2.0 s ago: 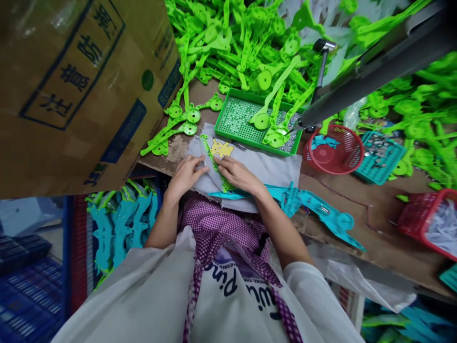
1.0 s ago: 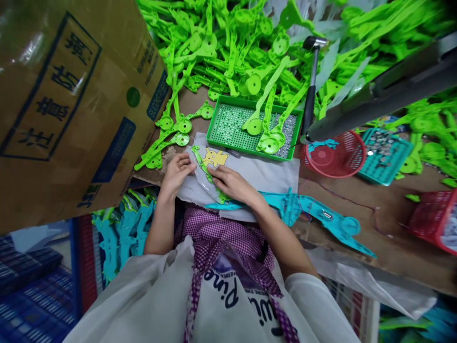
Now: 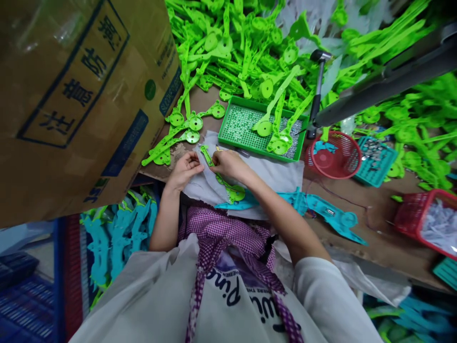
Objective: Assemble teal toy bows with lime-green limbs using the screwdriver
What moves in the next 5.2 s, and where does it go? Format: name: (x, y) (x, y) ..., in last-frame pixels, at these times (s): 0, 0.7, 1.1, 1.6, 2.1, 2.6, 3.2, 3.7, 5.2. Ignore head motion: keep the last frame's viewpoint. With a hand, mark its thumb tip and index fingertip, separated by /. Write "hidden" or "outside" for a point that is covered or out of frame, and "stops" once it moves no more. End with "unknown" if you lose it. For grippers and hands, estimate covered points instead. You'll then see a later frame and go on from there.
left hand: (205, 168)/(198, 157) (208, 167)/(200, 158) (211, 168)/(201, 159) (212, 167)/(205, 150) (210, 163)/(210, 151) (209, 158)/(207, 148) (210, 157)/(207, 147) stops
right hand: (211, 168)/(213, 166) (217, 169)/(216, 170) (217, 169)/(213, 165) (217, 168)/(216, 169) (215, 165)/(214, 166) (219, 168)/(214, 167) (232, 194)/(226, 183) (232, 197)/(228, 185) (236, 186)/(232, 187)

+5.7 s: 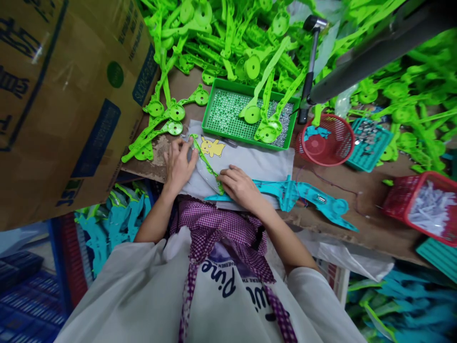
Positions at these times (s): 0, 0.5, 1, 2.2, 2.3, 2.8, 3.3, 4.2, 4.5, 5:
lime-green limb half, ribbed inside: (207, 165) (205, 166) (203, 166) (213, 177) (214, 177) (217, 179) (203, 169) (189, 145) (185, 149) (173, 142)
left hand: (197, 149)/(193, 140) (199, 150)/(194, 140) (198, 150)/(201, 148) (222, 174)/(217, 174) (221, 174)/(217, 174) (224, 176)/(221, 177) (200, 163)/(202, 154) (198, 152)/(204, 143) (196, 146)/(200, 138) (174, 145)/(178, 138)
right hand: (221, 183)/(213, 181) (213, 187)/(215, 178) (213, 187)/(208, 175) (226, 179)/(225, 182) (226, 179)/(226, 182) (227, 178)/(225, 178) (226, 179)/(223, 181) (203, 185)/(199, 167) (202, 171)/(198, 158) (171, 120)/(164, 112)

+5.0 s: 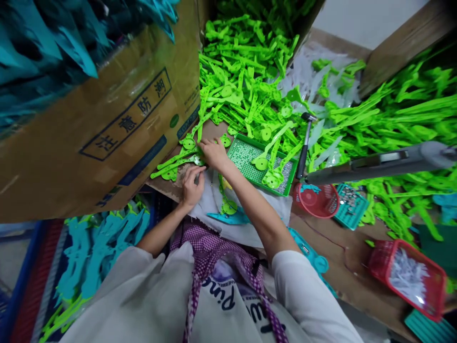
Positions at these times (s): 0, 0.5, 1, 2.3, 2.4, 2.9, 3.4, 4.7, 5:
lime-green limb cover half: (182, 155) (204, 172) (220, 192) (222, 190) (222, 190) (224, 193) stops
grey electric screwdriver: (382, 163) (382, 163) (382, 163) (382, 163) (382, 163) (382, 163) (382, 163) (345, 156) (302, 142)
left hand: (201, 173)/(205, 168) (196, 179)/(193, 166) (217, 174)/(215, 168) (220, 173)/(222, 169) (220, 173)/(222, 169) (221, 179)/(225, 173) stops
right hand: (201, 152)/(196, 145) (217, 196)/(217, 201) (227, 211)/(222, 209) (228, 203)/(227, 196) (222, 208)/(224, 196) (225, 218)/(222, 206) (229, 224)/(223, 210) (334, 158)/(340, 138) (280, 141)/(273, 138)

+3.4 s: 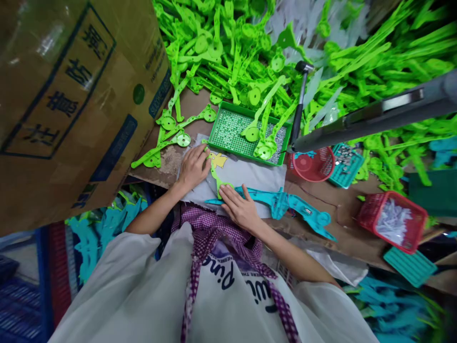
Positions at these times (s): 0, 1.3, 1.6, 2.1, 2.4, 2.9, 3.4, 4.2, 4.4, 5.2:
grey electric screwdriver: (378, 114) (343, 109) (292, 100) (267, 100) (269, 100) (234, 91) (228, 92) (209, 98) (206, 105) (259, 92)
right hand: (223, 203)/(215, 191) (331, 113)/(339, 85) (265, 101)/(258, 100) (248, 95)/(237, 106) (251, 95)/(238, 103) (212, 90)/(204, 101) (203, 92)/(199, 103) (186, 105)/(194, 117) (184, 110)/(193, 118) (241, 95)/(227, 102)

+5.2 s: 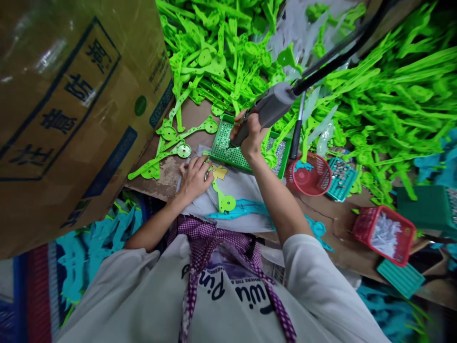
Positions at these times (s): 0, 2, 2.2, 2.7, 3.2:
lime-green limb cover half: (216, 188) (216, 191) (212, 187) (212, 176) (212, 176)
grey electric screwdriver: (264, 111) hidden (340, 140) (270, 123) (259, 125)
left hand: (210, 172)/(211, 165) (210, 170)/(209, 164) (210, 170)/(211, 162) (227, 185)/(224, 188) (227, 186)/(226, 186)

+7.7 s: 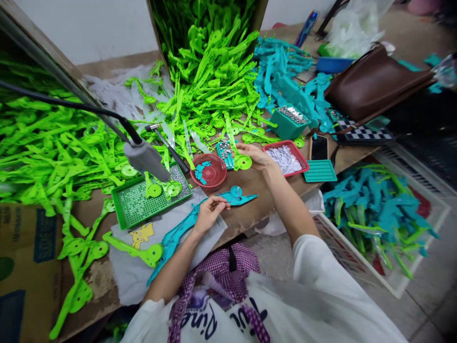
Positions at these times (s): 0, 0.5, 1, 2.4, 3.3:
teal toy bow body: (195, 213) (195, 214) (195, 214) (199, 211) (207, 222)
short lime-green limb piece: (237, 154) (237, 169) stops
curved lime-green limb piece: hidden hidden hidden (259, 179) (247, 189)
left hand: (225, 204)/(225, 203) (220, 204)/(220, 203) (223, 204)/(223, 205) (228, 209)/(233, 210) (239, 174)/(235, 177)
right hand: (235, 154)/(230, 148) (258, 139)/(253, 136) (242, 143)/(244, 139) (260, 197)/(253, 193) (244, 209)/(236, 197)

